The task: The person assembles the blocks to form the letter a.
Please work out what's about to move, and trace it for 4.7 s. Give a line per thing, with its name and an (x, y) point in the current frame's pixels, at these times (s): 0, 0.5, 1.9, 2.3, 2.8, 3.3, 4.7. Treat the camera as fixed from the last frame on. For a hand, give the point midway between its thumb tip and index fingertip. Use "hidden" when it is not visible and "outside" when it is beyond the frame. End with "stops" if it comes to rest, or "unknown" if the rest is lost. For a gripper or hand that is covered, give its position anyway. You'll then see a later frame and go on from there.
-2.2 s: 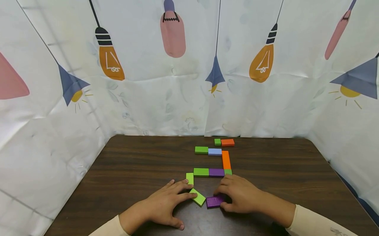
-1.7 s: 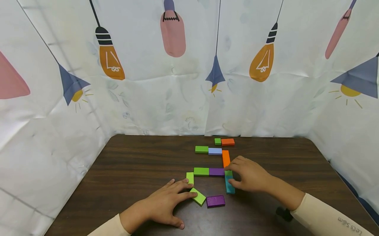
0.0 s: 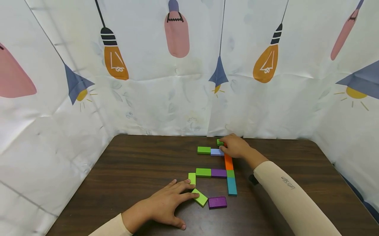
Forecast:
small green square block: (220, 142) (218, 142) (220, 140) (229, 141) (237, 150) (239, 162) (235, 198)
right hand: (214, 146) (212, 146) (216, 141) (225, 144) (234, 153) (236, 167) (232, 204)

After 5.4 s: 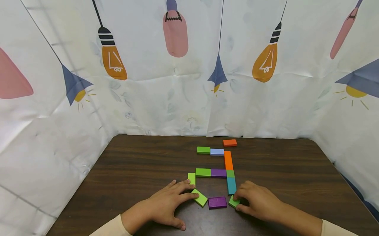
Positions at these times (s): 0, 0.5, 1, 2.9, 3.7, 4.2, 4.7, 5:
red-orange rectangular block: (230, 142) (230, 142) (230, 142) (230, 143) (234, 144) (240, 147) (244, 154) (245, 159)
right hand: (230, 209) (228, 209) (228, 203) (227, 146) (231, 146) (238, 149) (242, 156) (243, 162)

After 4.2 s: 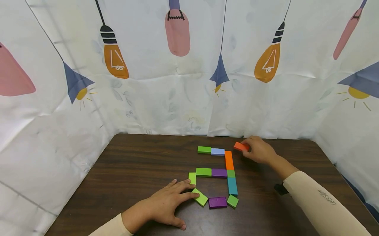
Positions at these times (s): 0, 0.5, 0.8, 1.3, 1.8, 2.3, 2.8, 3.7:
red-orange rectangular block: (241, 147) (245, 154) (246, 159) (250, 169) (252, 181) (251, 192) (250, 202) (247, 209)
right hand: (239, 149) (243, 156) (244, 162) (248, 173) (250, 185) (248, 197) (246, 208) (242, 215)

